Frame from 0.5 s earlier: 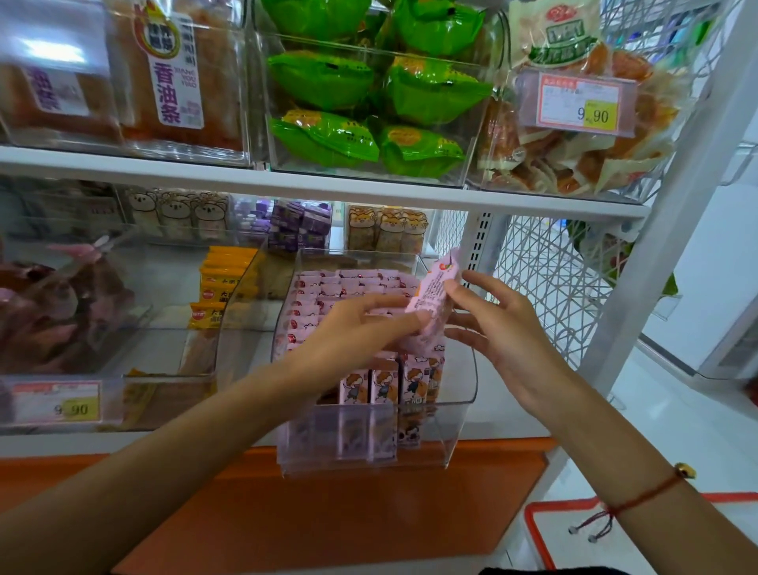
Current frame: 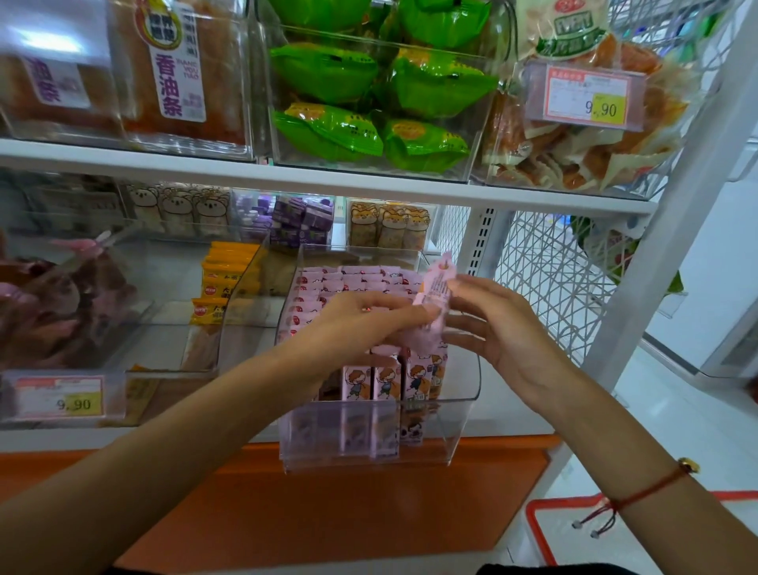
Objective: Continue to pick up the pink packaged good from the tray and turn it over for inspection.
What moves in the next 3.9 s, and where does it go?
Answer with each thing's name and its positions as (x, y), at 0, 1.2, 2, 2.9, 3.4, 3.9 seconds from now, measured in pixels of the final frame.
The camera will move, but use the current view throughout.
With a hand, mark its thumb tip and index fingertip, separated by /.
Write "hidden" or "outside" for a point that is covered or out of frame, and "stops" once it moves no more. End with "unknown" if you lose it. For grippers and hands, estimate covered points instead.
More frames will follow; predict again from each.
pink snack packet: (431, 306) (445, 358) (443, 358) (443, 358) (443, 358) hidden
clear plastic tray of pink packets: (372, 363) (372, 363) (372, 356) (381, 326) stops
left hand: (436, 316)/(427, 313) (412, 369)/(408, 341) (303, 325)/(298, 340) (323, 271)/(326, 286) (316, 308)/(322, 305) (348, 353)/(363, 331)
right hand: (443, 282)/(433, 279) (433, 349)/(435, 321) (442, 328)/(444, 328) (450, 302)/(450, 299) (398, 382)/(389, 362) (399, 356)/(396, 318)

